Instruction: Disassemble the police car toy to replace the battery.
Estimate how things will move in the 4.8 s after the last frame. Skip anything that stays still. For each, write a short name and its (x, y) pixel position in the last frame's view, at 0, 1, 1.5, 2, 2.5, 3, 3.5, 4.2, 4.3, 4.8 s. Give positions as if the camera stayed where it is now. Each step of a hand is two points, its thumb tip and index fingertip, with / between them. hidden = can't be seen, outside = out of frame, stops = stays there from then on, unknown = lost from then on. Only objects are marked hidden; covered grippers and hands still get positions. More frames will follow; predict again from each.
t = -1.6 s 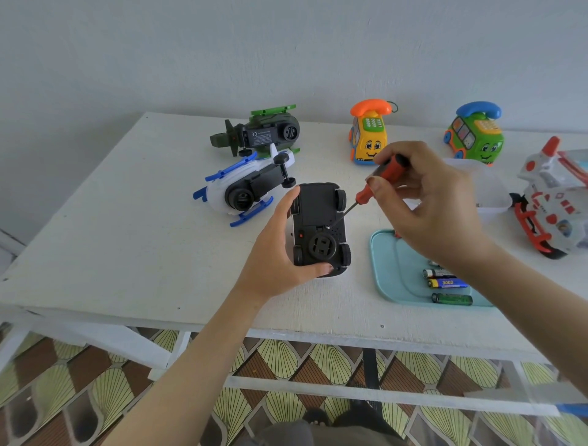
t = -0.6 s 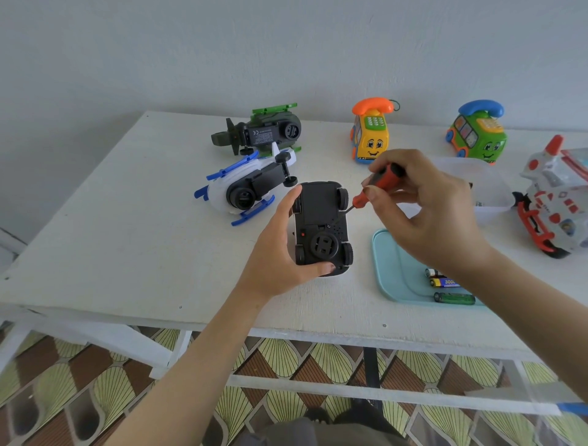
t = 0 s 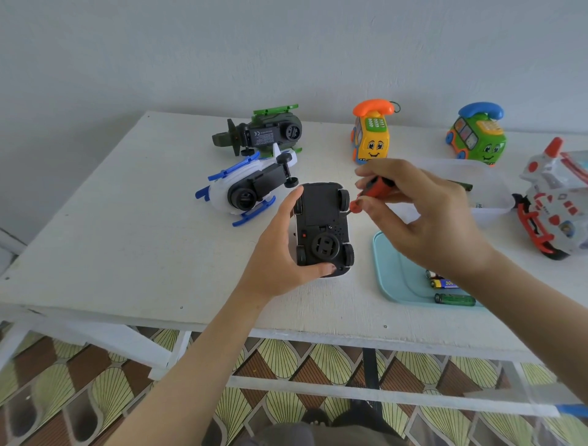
red-handled screwdriver: (364, 198) (363, 195) (363, 194) (351, 200) (348, 201) (353, 196) (354, 191) (354, 196) (353, 199) (353, 190)
right hand: (363, 193)/(361, 169) (384, 177)/(367, 151) (382, 180)/(364, 150) (358, 190)/(348, 157) (351, 171)/(339, 155) (359, 163)/(350, 152) (367, 160)/(349, 148) (365, 178)/(343, 144) (359, 178)/(344, 142) (370, 172)/(344, 141)

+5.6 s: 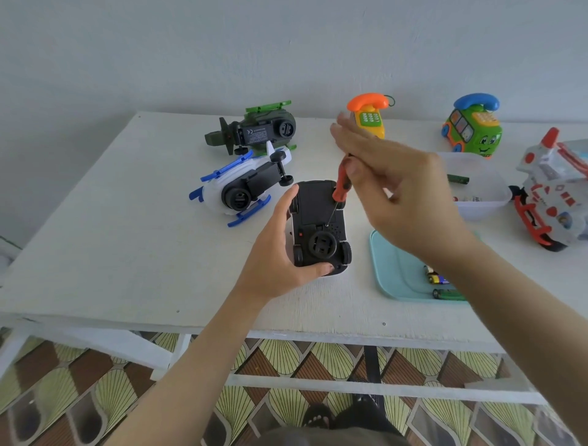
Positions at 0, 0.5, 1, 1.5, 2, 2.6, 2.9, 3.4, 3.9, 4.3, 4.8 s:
red-handled screwdriver: (342, 188) (348, 191) (354, 188) (350, 195) (354, 201) (341, 198) (346, 203) (345, 195) (354, 188) (347, 193) (359, 204)
right hand: (355, 157)/(334, 132) (369, 163)/(345, 136) (372, 153)/(353, 123) (345, 167)/(344, 146) (339, 192)/(339, 184) (338, 184)/(320, 165) (338, 168)/(345, 170) (348, 171)/(334, 140) (370, 148)/(360, 129) (351, 163)/(334, 149) (363, 167)/(352, 143)

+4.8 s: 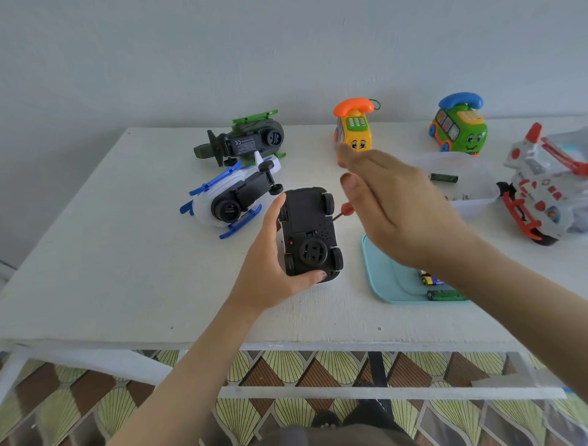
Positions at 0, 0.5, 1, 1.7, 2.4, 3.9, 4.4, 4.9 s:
white toy police car with black underside: (310, 233) (310, 234) (310, 233) (310, 233) (313, 229) (418, 106) (409, 133) (413, 129)
red-handled screwdriver: (348, 209) (338, 204) (330, 198) (396, 238) (384, 261) (396, 268) stops
left hand: (321, 274)/(287, 200) (323, 271)/(288, 197) (321, 273)/(287, 200) (334, 284)/(286, 197) (349, 278)/(287, 186) (423, 131)/(417, 108) (411, 145)/(407, 137) (424, 127)/(426, 126)
right hand: (344, 174)/(335, 150) (326, 181)/(326, 160) (316, 194)/(328, 191) (398, 250)/(426, 249) (383, 245)/(388, 239) (427, 116)/(433, 112) (414, 143)/(423, 140) (429, 132)/(442, 130)

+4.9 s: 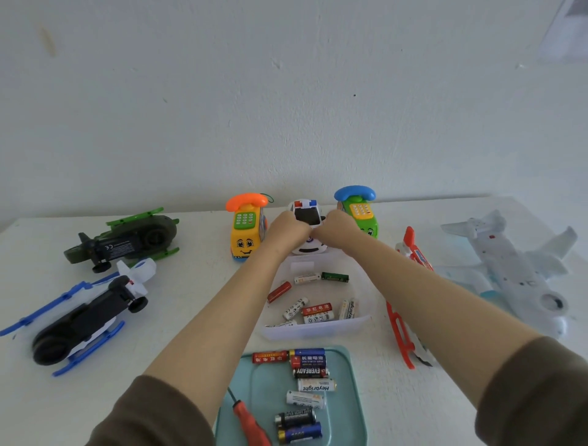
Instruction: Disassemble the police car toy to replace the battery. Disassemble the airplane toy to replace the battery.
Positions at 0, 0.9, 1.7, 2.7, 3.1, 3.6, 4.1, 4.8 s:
white toy airplane: (510, 271) (526, 274) (572, 182) (164, 286) (103, 331) (89, 352) (76, 433) (108, 415)
left hand: (304, 229)/(310, 226) (479, 280)/(460, 260) outside/(549, 200) (179, 340)/(157, 273) (158, 364)/(114, 300) outside outside/(31, 400) outside/(71, 398)
right hand: (318, 229)/(324, 231) (520, 281)/(537, 296) (559, 188)/outside (229, 316)/(213, 304) (88, 445)/(122, 373) (150, 350)/(164, 307) (116, 384)/(160, 343) (229, 433)/(258, 442)

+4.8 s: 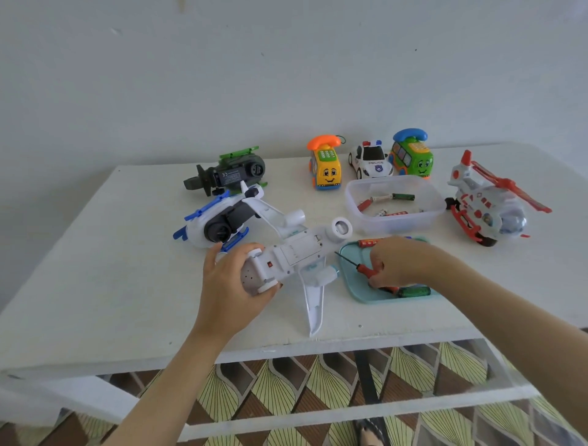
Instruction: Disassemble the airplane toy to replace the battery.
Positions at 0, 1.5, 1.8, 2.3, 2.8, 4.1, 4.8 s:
red-handled screwdriver: (365, 270) (367, 244) (358, 244) (344, 188) (339, 134) (292, 229) (283, 235)
white toy airplane: (299, 250) (278, 212) (291, 207) (317, 255) (311, 255) (302, 264) (300, 265)
left hand: (280, 283)/(260, 249) (278, 250)/(238, 237) (295, 253)/(248, 236) (246, 218)/(266, 164) (272, 261)/(271, 218) (290, 290)/(270, 263) (291, 291)/(269, 266)
right hand: (364, 276)/(388, 277) (335, 205)/(343, 214) (310, 206)/(331, 217) (314, 229)/(322, 220) (324, 148)/(326, 146) (292, 224)/(291, 206) (285, 216)/(274, 195)

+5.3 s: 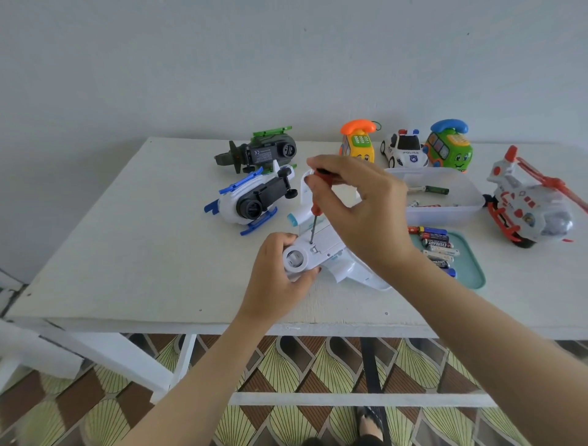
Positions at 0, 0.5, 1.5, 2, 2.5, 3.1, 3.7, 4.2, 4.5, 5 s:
red-handled screwdriver: (317, 206) (316, 194) (318, 198) (307, 197) (311, 183) (303, 200) (304, 197) (308, 195) (301, 197) (300, 204)
white toy airplane: (329, 246) (318, 231) (318, 233) (317, 237) stops
right hand: (317, 174)/(315, 160) (320, 167)/(326, 148) (322, 168)/(325, 151) (307, 172)/(304, 151) (293, 170)/(302, 152) (293, 166)/(295, 155) (306, 160)/(299, 152) (303, 158)/(303, 147) (305, 162)/(294, 151) (301, 160)/(295, 149)

